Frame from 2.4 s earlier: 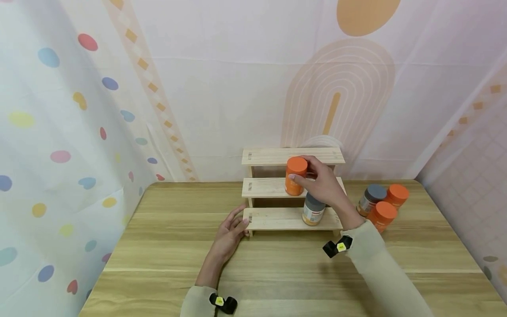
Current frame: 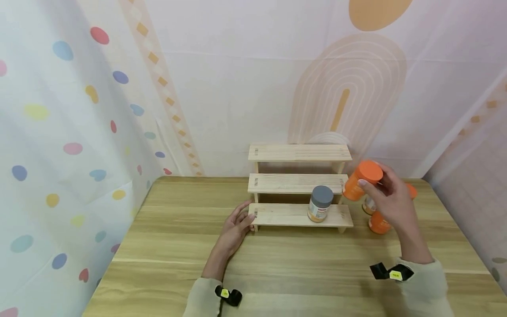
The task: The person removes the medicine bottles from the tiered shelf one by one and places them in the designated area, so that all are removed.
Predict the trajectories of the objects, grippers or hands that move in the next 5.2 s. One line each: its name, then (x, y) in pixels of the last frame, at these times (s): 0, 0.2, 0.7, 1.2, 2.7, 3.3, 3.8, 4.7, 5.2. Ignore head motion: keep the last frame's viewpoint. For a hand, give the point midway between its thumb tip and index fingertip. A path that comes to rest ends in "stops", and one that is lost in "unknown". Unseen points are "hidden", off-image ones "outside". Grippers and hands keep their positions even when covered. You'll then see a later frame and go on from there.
orange medicine bottle: (362, 180) (370, 183) (387, 187) (405, 187) (427, 205) (416, 218) stops
right hand: (350, 171) (357, 175) (374, 179) (394, 179) (410, 195) (401, 209) (399, 211) (406, 195) (399, 185)

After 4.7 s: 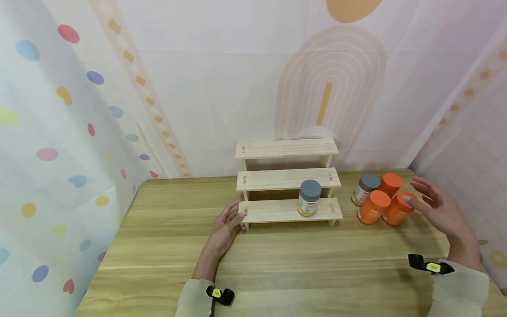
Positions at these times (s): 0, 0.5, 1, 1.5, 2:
right hand: (393, 185) (385, 176) (365, 173) (343, 175) (320, 181)

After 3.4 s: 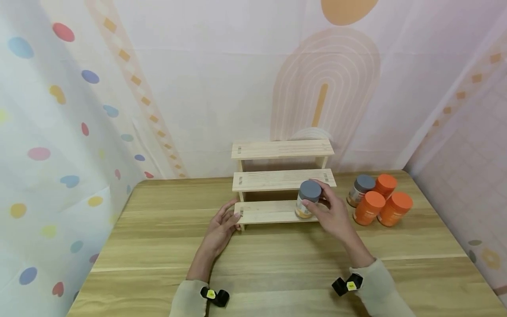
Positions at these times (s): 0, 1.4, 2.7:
gray-capped medicine bottle with white label: (307, 199) (356, 210) (379, 230)
right hand: (294, 189) (345, 203) (368, 222)

